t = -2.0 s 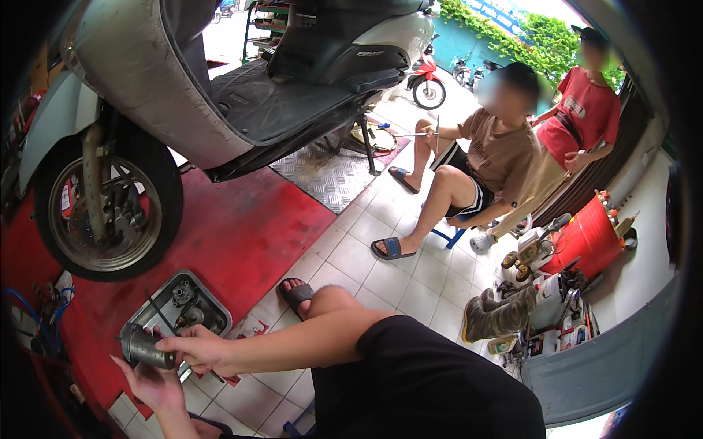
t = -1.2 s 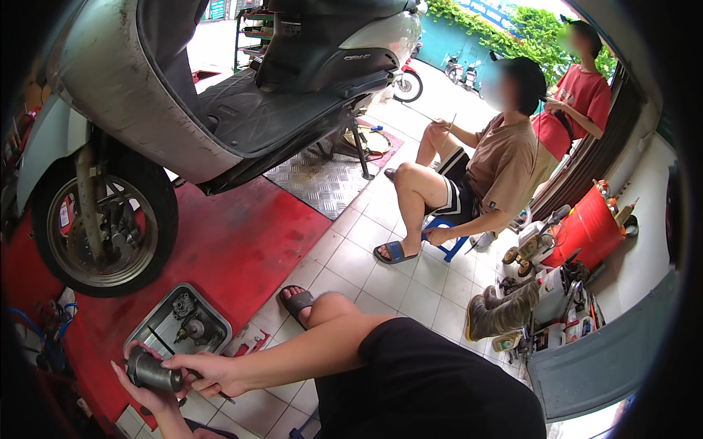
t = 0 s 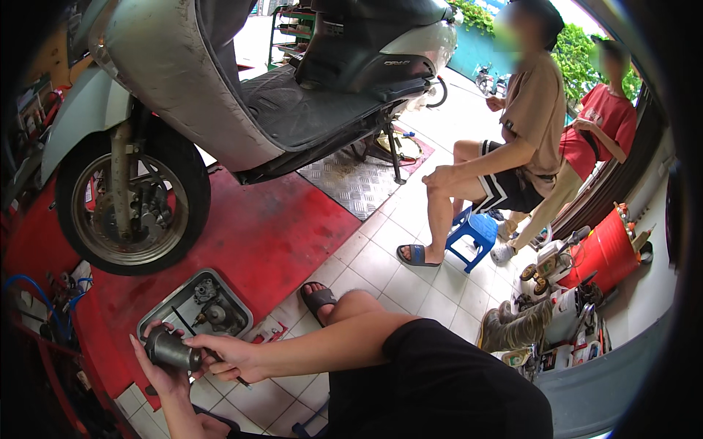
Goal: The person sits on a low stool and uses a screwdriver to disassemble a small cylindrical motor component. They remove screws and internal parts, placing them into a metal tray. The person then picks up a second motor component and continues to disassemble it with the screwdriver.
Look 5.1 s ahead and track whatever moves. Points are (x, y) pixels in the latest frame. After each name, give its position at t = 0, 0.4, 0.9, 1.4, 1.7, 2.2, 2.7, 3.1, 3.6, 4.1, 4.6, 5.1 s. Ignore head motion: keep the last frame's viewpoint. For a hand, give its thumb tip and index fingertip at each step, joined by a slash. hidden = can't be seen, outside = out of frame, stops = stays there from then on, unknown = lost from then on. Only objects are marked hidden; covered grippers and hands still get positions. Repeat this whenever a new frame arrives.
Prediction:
cylindrical metal starter motor: (170, 350) (182, 351) (160, 357) (126, 363) (125, 365) (119, 371) (117, 365) (120, 363) (126, 364) (128, 366) (136, 364) (158, 355)
long black screwdriver shaft: (205, 346) (210, 346) (190, 319) (196, 352) (190, 356) (178, 364) (176, 345) (183, 333) (182, 317) (186, 339) (180, 338) (186, 306)
left hand: (129, 336)/(155, 323) (143, 331)/(170, 330) (120, 348)/(139, 343) (101, 368)/(113, 351) (100, 368)/(110, 355) (101, 366)/(109, 350) (101, 361)/(110, 345) (103, 360)/(111, 344) (104, 367)/(112, 356) (103, 368)/(113, 356) (110, 361)/(119, 352) (131, 347)/(143, 341)
right hand: (188, 336)/(199, 358) (202, 338)/(209, 356) (213, 323)/(209, 315) (208, 355)/(204, 347) (201, 366)/(193, 358) (192, 361)/(189, 359) (188, 352)/(184, 349) (189, 342)/(187, 335) (190, 328)/(190, 318) (199, 347)/(196, 337) (192, 351)/(194, 340) (196, 336)/(197, 328)

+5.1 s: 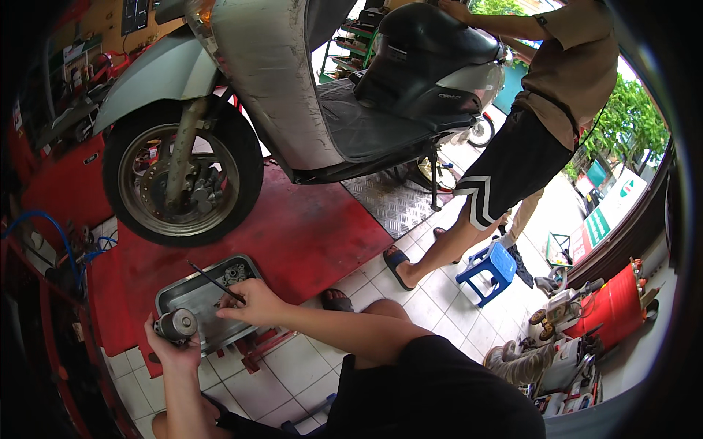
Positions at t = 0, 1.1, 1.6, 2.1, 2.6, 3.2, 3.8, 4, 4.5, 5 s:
cylindrical metal starter motor: (176, 325) (217, 334) (228, 339) (242, 332) (228, 332) (205, 322) stops
long black screwdriver shaft: (219, 284) (215, 304) (216, 318) (233, 322) (225, 316) (219, 309) (217, 309) (218, 312) (222, 310) (225, 311)
left hand: (149, 311)/(164, 308) (185, 312)/(206, 318) (206, 311)/(223, 317) (216, 301)/(238, 309) (195, 306)/(218, 311) (166, 301)/(187, 306) (166, 302)/(187, 308) stops
right hand: (222, 314)/(224, 306) (218, 332)/(217, 322) (224, 329)/(219, 318) (234, 324)/(228, 312) (232, 320)/(224, 307) (248, 305)/(241, 298) (244, 306)/(239, 299) (246, 309)/(240, 304) (247, 304)/(243, 297) (247, 310)/(237, 296)

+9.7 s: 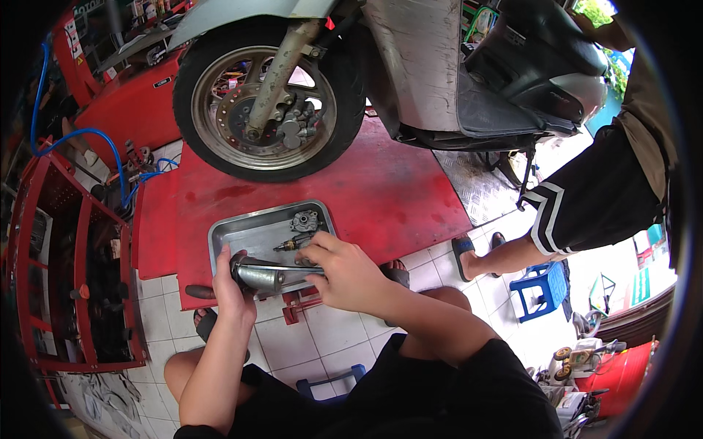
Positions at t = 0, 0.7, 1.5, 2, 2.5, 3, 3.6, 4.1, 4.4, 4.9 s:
cylindrical metal starter motor: (257, 275) (265, 273) (266, 273) (267, 273) (266, 275) (252, 277) (243, 265) (248, 267) (253, 267) (260, 261)
long black screwdriver shaft: (282, 268) (291, 263) (292, 266) (291, 266) (295, 270) (276, 277) (261, 268) (263, 262) (266, 262) (281, 256)
left hand: (222, 245)/(244, 251) (228, 244)/(249, 252) (231, 243)/(252, 252) (230, 243)/(252, 252) (238, 245)/(252, 252) (235, 251)/(236, 244) (214, 246)/(222, 241) (221, 245)/(230, 242) (226, 244)/(234, 243) (234, 238)/(244, 242)
right hand: (312, 276)/(301, 257) (319, 267)/(312, 250) (319, 271)/(308, 253) (316, 267)/(311, 255) (317, 281)/(313, 269) (299, 289)/(295, 277) (301, 279)/(303, 278) (303, 272)/(305, 272) (307, 272)/(305, 266) (314, 266)/(310, 257)

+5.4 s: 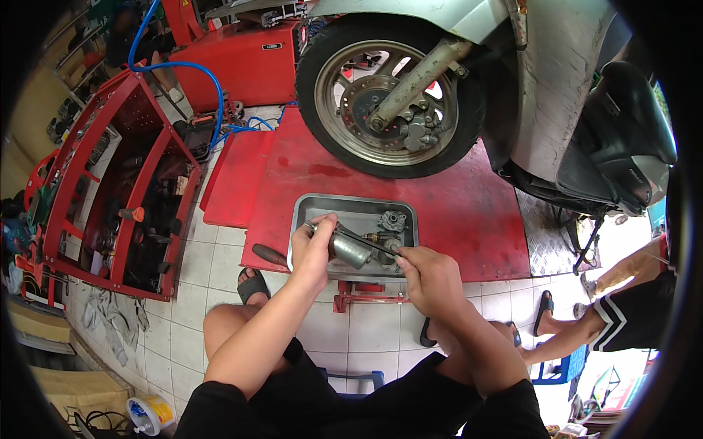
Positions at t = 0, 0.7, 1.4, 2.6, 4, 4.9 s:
long black screwdriver shaft: (371, 244) (372, 244) (374, 247) (381, 253) (373, 255) (373, 261)
right hand: (403, 262)/(401, 252) (403, 260)/(400, 251) (404, 264)/(400, 253) (398, 266)/(399, 255) (399, 272)/(398, 269) (396, 275)/(393, 273)

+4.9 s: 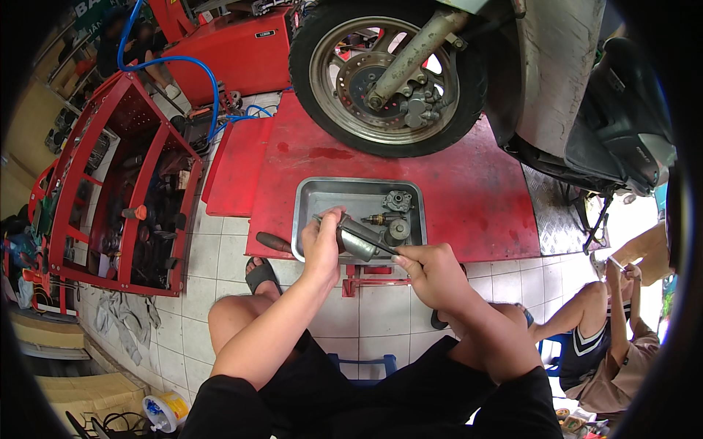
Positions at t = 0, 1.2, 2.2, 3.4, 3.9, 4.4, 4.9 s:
cylindrical metal starter motor: (355, 238) (312, 208) (282, 225) (370, 244) (372, 250) (374, 251) (364, 242)
long black screwdriver shaft: (378, 244) (393, 192) (342, 235) (399, 230) (396, 227) (394, 235) (422, 175)
left hand: (333, 209)/(344, 209) (306, 182)/(305, 181) (219, 210)/(281, 174) (347, 210)/(380, 217) (361, 219)/(379, 218) (363, 218)/(385, 220) (348, 210)/(382, 218)
right hand: (402, 258)/(400, 255) (396, 221)/(401, 224) (339, 246)/(341, 238) (397, 243)/(402, 230) (394, 245)/(399, 231) (392, 245)/(402, 231) (433, 212)/(433, 185)

